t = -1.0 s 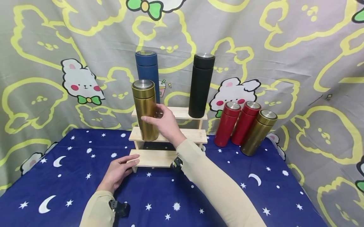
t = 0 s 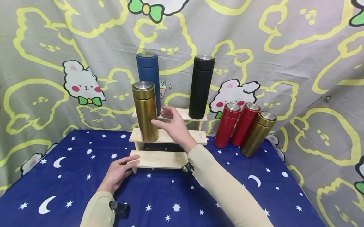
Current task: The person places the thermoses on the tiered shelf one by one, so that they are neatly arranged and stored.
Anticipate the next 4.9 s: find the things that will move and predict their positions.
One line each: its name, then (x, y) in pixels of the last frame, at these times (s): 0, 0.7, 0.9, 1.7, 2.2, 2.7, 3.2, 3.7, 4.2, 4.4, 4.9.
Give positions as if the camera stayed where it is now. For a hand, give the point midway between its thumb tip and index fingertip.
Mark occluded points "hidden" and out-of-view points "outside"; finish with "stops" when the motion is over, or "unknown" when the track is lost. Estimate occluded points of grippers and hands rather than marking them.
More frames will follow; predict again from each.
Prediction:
right hand: (157, 114) (180, 121) (188, 122) (221, 134) (236, 141) (246, 145) (263, 145) (271, 140) (268, 137) (264, 135) (262, 134)

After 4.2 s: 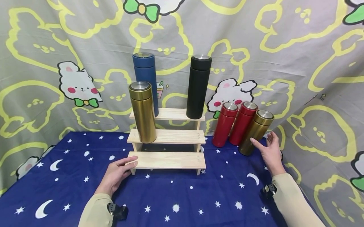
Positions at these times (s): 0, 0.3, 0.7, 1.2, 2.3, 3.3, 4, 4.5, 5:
gold thermos: (255, 132) (255, 132) (255, 132) (256, 133) (257, 137) (251, 138) (244, 136) (236, 133) (230, 129)
right hand: (265, 135) (261, 133) (259, 133) (257, 134) (259, 137) (252, 137) (245, 136) (238, 132) (231, 129)

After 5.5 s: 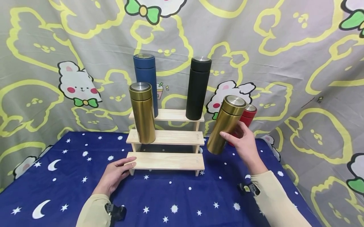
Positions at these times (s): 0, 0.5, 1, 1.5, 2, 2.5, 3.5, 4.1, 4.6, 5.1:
gold thermos: (225, 125) (221, 119) (212, 115) (206, 112) (199, 113) stops
right hand: (227, 125) (223, 119) (214, 114) (208, 112) (201, 112) (199, 114) (207, 120) (214, 126) (220, 128) (226, 130)

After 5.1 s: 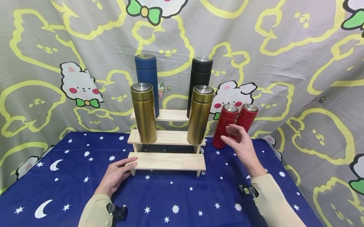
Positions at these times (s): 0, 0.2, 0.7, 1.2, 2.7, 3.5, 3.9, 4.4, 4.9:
right hand: (227, 130) (229, 131) (235, 130) (235, 129) (227, 128) (226, 129) (228, 131) (230, 133) (232, 134)

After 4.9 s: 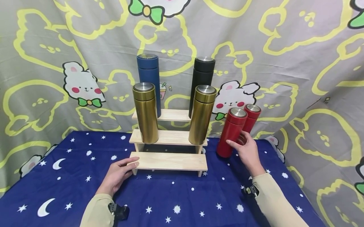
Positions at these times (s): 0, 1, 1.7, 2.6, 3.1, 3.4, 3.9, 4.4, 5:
red thermos: (231, 133) (233, 138) (227, 142) (211, 142) (197, 144) (190, 144) (181, 143) (174, 141) (166, 139)
right hand: (234, 135) (237, 140) (230, 145) (212, 146) (199, 148) (192, 147) (182, 147) (176, 144) (168, 142)

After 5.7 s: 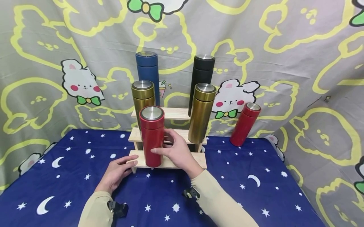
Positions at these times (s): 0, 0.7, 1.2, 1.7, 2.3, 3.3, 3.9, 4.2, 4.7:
red thermos: (153, 137) (145, 139) stops
right hand: (155, 140) (147, 141) (146, 142) (147, 142) (163, 143) (198, 146) (216, 144) (224, 142) (236, 140)

